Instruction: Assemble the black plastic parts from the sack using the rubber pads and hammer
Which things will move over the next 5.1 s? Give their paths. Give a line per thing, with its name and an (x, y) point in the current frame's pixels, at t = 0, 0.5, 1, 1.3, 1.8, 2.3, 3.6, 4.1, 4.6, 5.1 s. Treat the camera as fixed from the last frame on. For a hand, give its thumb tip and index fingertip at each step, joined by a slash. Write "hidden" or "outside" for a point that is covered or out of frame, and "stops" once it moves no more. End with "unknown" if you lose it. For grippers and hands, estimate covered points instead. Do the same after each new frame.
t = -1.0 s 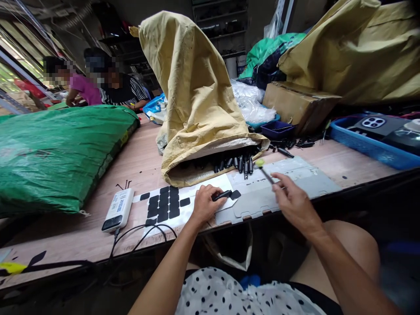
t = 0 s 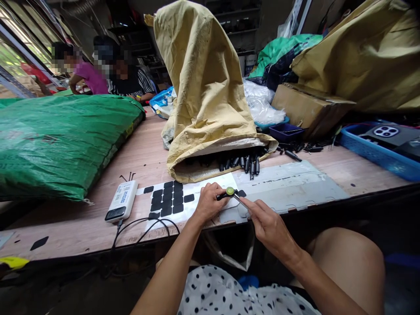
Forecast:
hammer with yellow-green tip and black grip: (252, 211) (276, 198) (319, 186) stops
left hand: (228, 198)/(231, 195) (227, 198)/(230, 193) (222, 198)/(227, 192) (223, 197)/(227, 192) (228, 197)/(228, 193) (227, 197)/(228, 195) (232, 203)/(231, 198) (240, 253)/(242, 244) (222, 165)/(218, 164) (225, 190)/(222, 186)
right hand: (254, 212)/(241, 196) (274, 196)/(267, 183) (300, 178)/(300, 170) (236, 198)/(237, 192) (232, 195)/(236, 196) (232, 196)/(236, 198) (245, 183)/(239, 184) (247, 182)/(242, 184) (246, 181)/(242, 184) (242, 183)/(241, 186)

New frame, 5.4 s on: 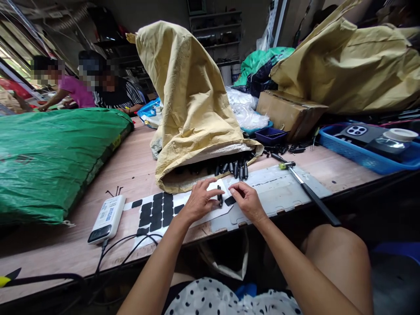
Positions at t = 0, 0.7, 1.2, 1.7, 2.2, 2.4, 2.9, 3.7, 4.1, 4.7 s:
hammer with yellow-green tip and black grip: (304, 186) (305, 186) (258, 202) (244, 213) (291, 188) (305, 184) stops
left hand: (214, 199)/(222, 192) (222, 203)/(219, 199) (221, 203)/(222, 198) (221, 203)/(223, 199) (217, 203)/(220, 198) (218, 203)/(220, 198) (221, 203)/(221, 197) (218, 198)/(220, 192) (218, 197)/(220, 195) (216, 194)/(215, 205)
right hand: (232, 189)/(230, 192) (296, 177)/(306, 176) (256, 199)/(250, 191) (244, 214)/(233, 200) (285, 186)/(282, 176) (300, 179)/(297, 174) (224, 200)/(227, 199) (223, 195)/(224, 197) (222, 196)/(226, 201) (221, 201)/(225, 200)

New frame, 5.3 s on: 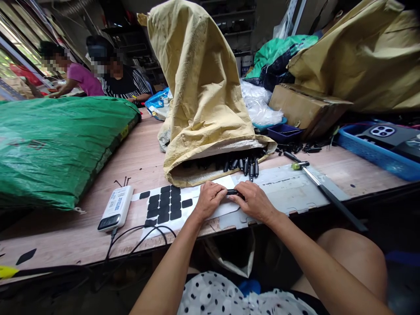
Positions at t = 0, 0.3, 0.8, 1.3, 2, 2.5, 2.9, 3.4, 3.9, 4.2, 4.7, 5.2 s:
hammer with yellow-green tip and black grip: (320, 186) (320, 186) (320, 186) (320, 186) (320, 186) (320, 186) (320, 186) (319, 187) (294, 193) (260, 206) (267, 208) (321, 183)
black plastic part: hidden hidden hidden hidden hidden hidden (231, 184) (235, 196) (235, 195) (233, 196) (234, 197) (232, 189)
left hand: (227, 190)/(228, 195) (227, 191)/(224, 200) (227, 191)/(225, 199) (229, 196)/(229, 195) (242, 258)/(243, 251) (227, 167)/(224, 169) (230, 188)/(227, 187) (234, 200)/(233, 196) (234, 200)/(233, 196) (234, 201)/(233, 197) (233, 201)/(232, 196) (225, 186)/(229, 200)
right hand: (231, 196)/(237, 196) (231, 196)/(235, 196) (236, 199)/(236, 192) (249, 188)/(246, 185) (250, 186)/(247, 186) (252, 184)/(248, 185) (253, 184)/(249, 185) (305, 178)/(311, 174) (291, 187)/(285, 181) (260, 205)/(246, 192) (269, 204)/(256, 192) (315, 176)/(313, 171)

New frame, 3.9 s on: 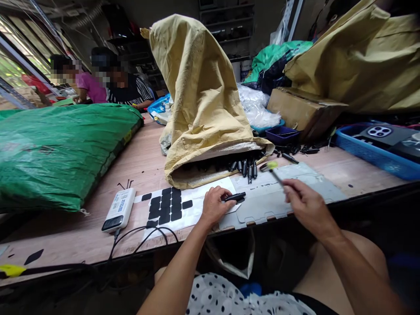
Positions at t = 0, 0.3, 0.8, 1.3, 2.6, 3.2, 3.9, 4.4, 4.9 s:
hammer with yellow-green tip and black grip: (291, 194) (257, 206) (264, 208) (319, 184) (316, 184) (316, 184) (316, 184) (257, 210) (258, 215)
black plastic part: hidden hidden hidden hidden hidden (233, 166) (232, 200) stops
left hand: (233, 202)/(232, 198) (233, 202)/(232, 199) (232, 202)/(231, 198) (224, 187)/(228, 201) (242, 262)/(240, 249) (233, 172)/(229, 173) (232, 205)/(230, 200) stops
right hand: (287, 188)/(283, 183) (258, 206)/(244, 193) (266, 205)/(253, 193) (313, 178)/(311, 172) (310, 178)/(309, 173) (309, 178)/(310, 173) (310, 176)/(310, 172) (254, 210)/(242, 196) (259, 211)/(247, 198)

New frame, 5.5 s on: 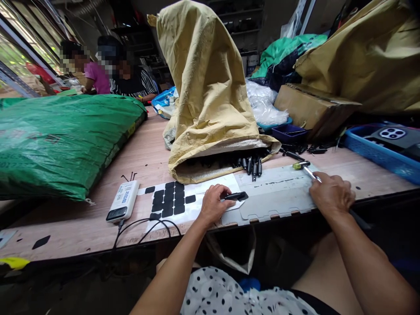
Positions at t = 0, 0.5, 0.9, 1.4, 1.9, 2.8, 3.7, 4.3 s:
black plastic part: (235, 196) (233, 194) (223, 189) (230, 191) (232, 194) (232, 196) hidden hidden
left hand: (233, 201)/(231, 196) (232, 196)/(229, 190) (227, 188)/(227, 192) (232, 195)/(232, 192) (233, 198)/(232, 194) (234, 200)/(232, 196) (252, 257)/(255, 247) (222, 165)/(219, 166)
right hand: (317, 179)/(315, 174) (235, 198)/(235, 193) (229, 198)/(229, 194) (233, 192)/(237, 192) (234, 197)/(238, 197) (234, 197)/(235, 199) (249, 182)/(245, 189) (255, 175)/(250, 184)

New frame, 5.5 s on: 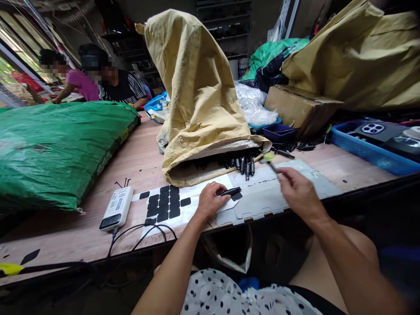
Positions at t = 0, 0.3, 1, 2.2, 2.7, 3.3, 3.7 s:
hammer with yellow-green tip and black grip: (287, 180) (248, 205) (300, 178) (307, 180) stops
black plastic part: hidden hidden hidden hidden (240, 164) (226, 195) (226, 195)
left hand: (228, 196)/(227, 192) (229, 197)/(227, 193) (229, 195)/(227, 193) (237, 248)/(235, 246) (253, 176)/(249, 173) (227, 201)/(226, 193) (228, 198)/(227, 194)
right hand: (281, 177)/(276, 171) (246, 201)/(234, 190) (292, 173)/(290, 164) (298, 172)/(299, 168) (299, 173)/(299, 168) (297, 171)/(298, 168) (298, 171)/(297, 164)

